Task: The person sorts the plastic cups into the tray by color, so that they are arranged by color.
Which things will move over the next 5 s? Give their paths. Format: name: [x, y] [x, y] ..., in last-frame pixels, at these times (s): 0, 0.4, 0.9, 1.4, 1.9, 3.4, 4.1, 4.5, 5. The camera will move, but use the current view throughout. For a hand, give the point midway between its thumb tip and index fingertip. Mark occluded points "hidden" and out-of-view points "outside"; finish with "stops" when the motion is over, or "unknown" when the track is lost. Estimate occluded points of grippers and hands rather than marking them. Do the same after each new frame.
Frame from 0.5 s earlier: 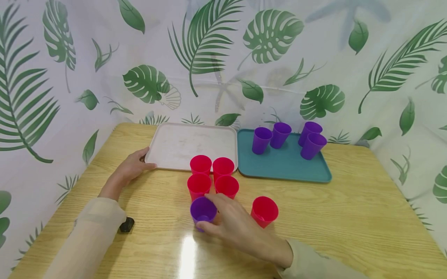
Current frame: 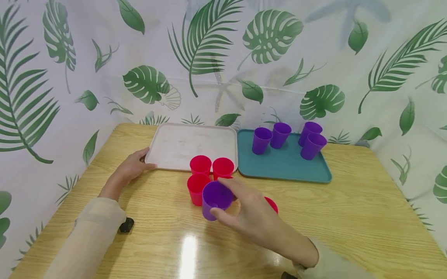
purple plastic cup: [215, 199] [243, 166] [270, 144] [284, 137] [287, 140] [280, 147] stops
right hand: [222, 192] [250, 158] [276, 137] [290, 129] [293, 132] [284, 139] [301, 142] [316, 150] [326, 160]

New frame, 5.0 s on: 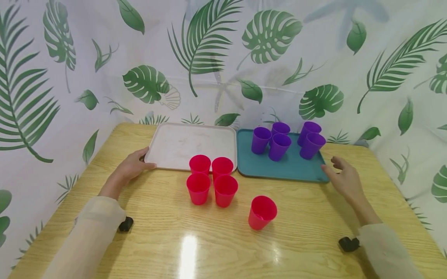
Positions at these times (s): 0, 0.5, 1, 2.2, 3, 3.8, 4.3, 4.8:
left hand: [165, 154] [166, 153] [166, 154] [164, 152] [188, 158] [206, 180] [209, 180] [210, 179]
right hand: [325, 159] [323, 165] [321, 168] stops

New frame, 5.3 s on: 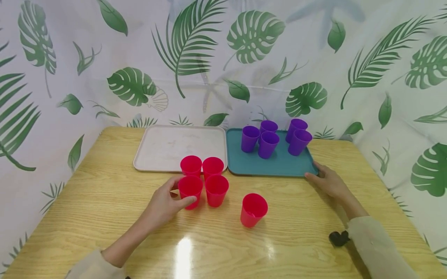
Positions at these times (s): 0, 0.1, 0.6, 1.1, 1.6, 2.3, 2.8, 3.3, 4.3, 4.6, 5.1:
red plastic cup: [191, 192] [189, 191] [160, 162] [144, 134] [140, 124] [146, 130] [150, 131] stops
left hand: [202, 183] [200, 182] [172, 157] [155, 128] [153, 116] [159, 122] [160, 125] [162, 130] [152, 114] [165, 122] [184, 141]

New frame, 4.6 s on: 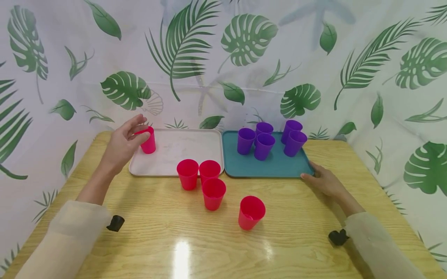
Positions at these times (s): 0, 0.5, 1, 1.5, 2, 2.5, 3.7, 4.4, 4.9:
red plastic cup: [188, 174] [188, 174] [188, 174] [188, 174] [188, 174] [188, 174] [173, 149] [170, 126] [172, 130]
left hand: [160, 125] [180, 144] [190, 156] [195, 161] [197, 164] [199, 165] [184, 141] [180, 118] [181, 122]

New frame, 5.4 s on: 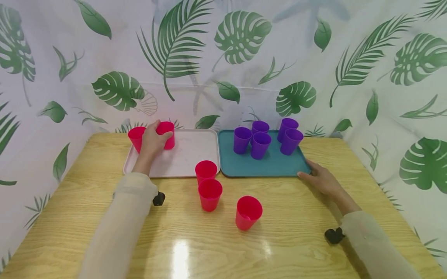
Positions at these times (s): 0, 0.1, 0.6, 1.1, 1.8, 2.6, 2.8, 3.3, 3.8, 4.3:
left hand: [177, 126] [177, 127] [176, 125] [176, 113] [188, 125] [203, 147] [206, 150] [210, 157] [213, 161] [214, 164]

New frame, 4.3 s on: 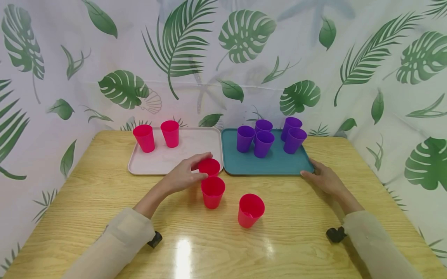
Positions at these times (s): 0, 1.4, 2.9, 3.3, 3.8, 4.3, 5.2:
red plastic cup: [210, 168] [203, 160] [159, 147] stops
left hand: [218, 163] [212, 151] [170, 139] [170, 140] [171, 141] [164, 142] [187, 158]

